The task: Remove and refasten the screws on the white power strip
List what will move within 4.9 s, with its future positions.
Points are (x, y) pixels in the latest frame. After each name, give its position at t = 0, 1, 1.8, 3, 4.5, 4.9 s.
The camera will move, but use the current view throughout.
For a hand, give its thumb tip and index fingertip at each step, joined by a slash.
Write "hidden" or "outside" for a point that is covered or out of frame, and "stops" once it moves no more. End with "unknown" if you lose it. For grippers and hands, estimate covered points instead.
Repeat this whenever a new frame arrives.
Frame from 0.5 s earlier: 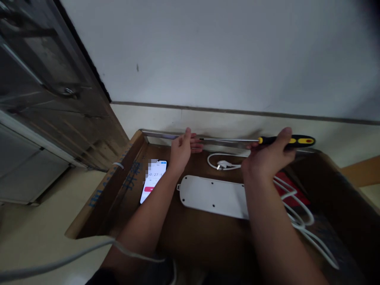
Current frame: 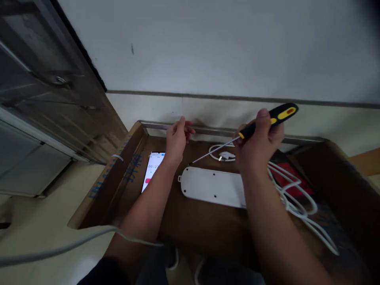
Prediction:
black and yellow screwdriver: (248, 131) (238, 135) (226, 129) (205, 130) (192, 123) (195, 132)
left hand: (184, 110)/(193, 125) (186, 113)/(196, 127) (213, 143)/(217, 144) (194, 121)/(192, 132) (191, 122)/(197, 118) (188, 112)/(200, 129)
right hand: (267, 107)/(256, 122) (250, 111)/(249, 124) (212, 129)/(216, 112) (186, 144)/(197, 133) (184, 147)/(187, 141) (186, 147)/(191, 143)

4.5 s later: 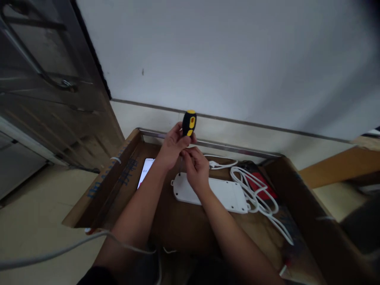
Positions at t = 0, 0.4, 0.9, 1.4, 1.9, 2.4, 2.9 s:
black and yellow screwdriver: (187, 134) (189, 142) (183, 138) (187, 142) (185, 143) (187, 143) (187, 145)
left hand: (189, 134)/(192, 131) (187, 126)/(194, 139) (188, 131)/(189, 132) (183, 126)/(194, 131) (181, 120)/(193, 139) (190, 123)/(193, 140) (192, 134)/(192, 141)
right hand: (179, 154)/(181, 148) (180, 154)/(184, 151) (180, 156)/(179, 152) (182, 154)/(183, 153) (182, 155)/(180, 152) (183, 155)/(183, 153) (182, 156)/(184, 156)

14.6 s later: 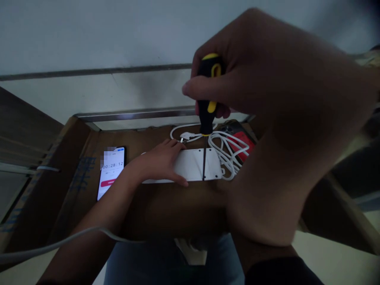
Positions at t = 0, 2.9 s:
black and yellow screwdriver: (206, 124) (118, 140)
left hand: (187, 186)/(186, 152) (161, 139)/(162, 146)
right hand: (195, 91)/(201, 98) (70, 85)/(105, 103)

